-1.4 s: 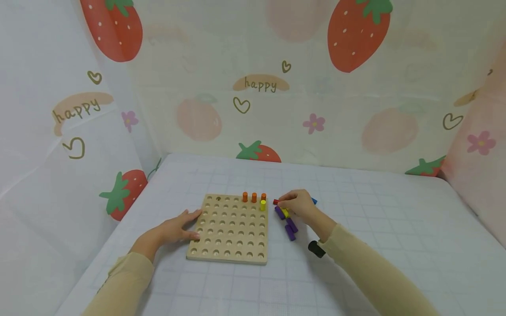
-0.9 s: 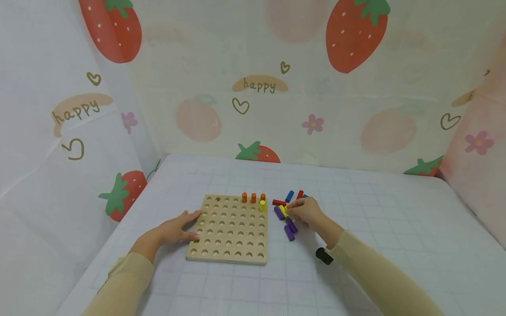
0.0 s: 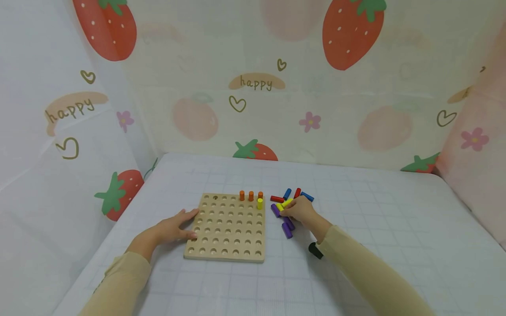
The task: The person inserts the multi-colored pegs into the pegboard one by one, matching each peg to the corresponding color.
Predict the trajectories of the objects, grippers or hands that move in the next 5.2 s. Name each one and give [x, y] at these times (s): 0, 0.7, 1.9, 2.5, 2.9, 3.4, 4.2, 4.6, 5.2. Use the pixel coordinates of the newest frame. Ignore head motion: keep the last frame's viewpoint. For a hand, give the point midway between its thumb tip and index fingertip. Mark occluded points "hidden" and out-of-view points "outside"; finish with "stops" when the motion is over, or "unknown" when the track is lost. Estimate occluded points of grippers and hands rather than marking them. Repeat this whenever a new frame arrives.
yellow peg: [280, 207] [282, 205] [271, 193] [263, 193] [258, 195] [254, 201] [251, 204] stops
right hand: [278, 210] [280, 209] [272, 192] [263, 185] [259, 186] [253, 191] [248, 195] [257, 192] [281, 192]

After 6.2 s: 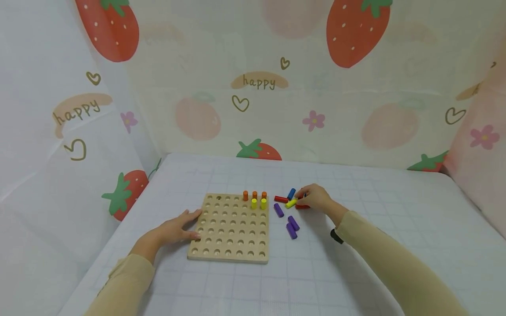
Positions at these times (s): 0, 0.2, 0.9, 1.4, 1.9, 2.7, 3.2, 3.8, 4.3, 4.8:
yellow peg: [291, 203] [291, 203] [290, 204] [289, 203] [289, 201] [288, 195] [277, 191] [266, 190] [257, 192] [250, 197]
right hand: [290, 197] [290, 198] [288, 203] [288, 203] [288, 198] [285, 190] [276, 187] [265, 186] [257, 187] [250, 192]

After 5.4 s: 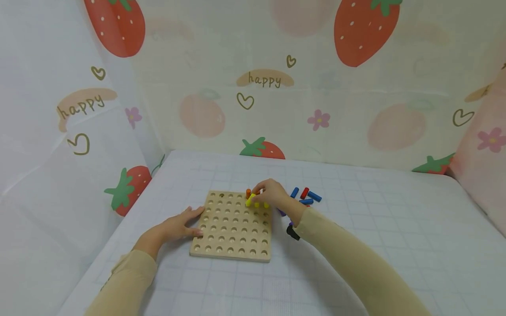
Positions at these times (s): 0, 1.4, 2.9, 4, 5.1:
red peg: [303, 208] [303, 208] [303, 208] [302, 208] [293, 201]
right hand: [249, 194] [258, 188] [302, 202] [301, 206] [290, 200]

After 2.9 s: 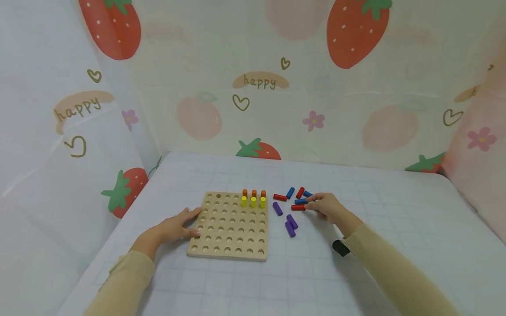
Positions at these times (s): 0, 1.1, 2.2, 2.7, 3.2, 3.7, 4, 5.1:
red peg: [298, 207] [297, 207] [289, 201] [272, 211] [266, 210] stops
right hand: [298, 202] [297, 205] [286, 200] [272, 204] [266, 204] [262, 204] [260, 204] [291, 185]

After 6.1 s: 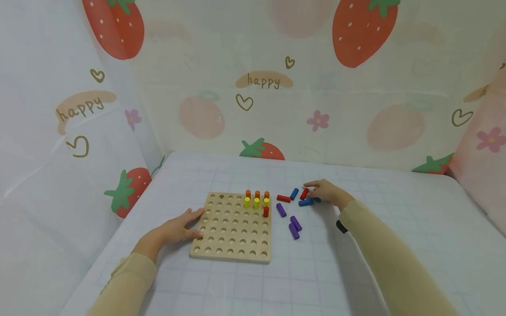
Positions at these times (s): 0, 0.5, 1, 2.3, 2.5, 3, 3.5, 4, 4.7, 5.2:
red peg: [304, 194] [304, 194] [302, 194] [299, 182] [298, 186] [288, 195] [278, 201] [268, 204] [259, 208] [258, 211]
right hand: [300, 188] [297, 190] [297, 190] [297, 182] [296, 184] [287, 191] [278, 195] [267, 198] [257, 203] [256, 204]

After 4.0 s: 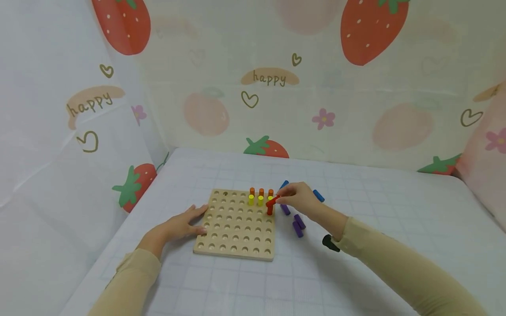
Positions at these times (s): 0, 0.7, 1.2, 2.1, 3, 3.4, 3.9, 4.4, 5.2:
red peg: [272, 202] [263, 206] [262, 209] stops
right hand: [271, 196] [261, 200] [260, 202] [259, 201] [268, 194] [284, 188] [285, 191] [285, 195] [287, 196]

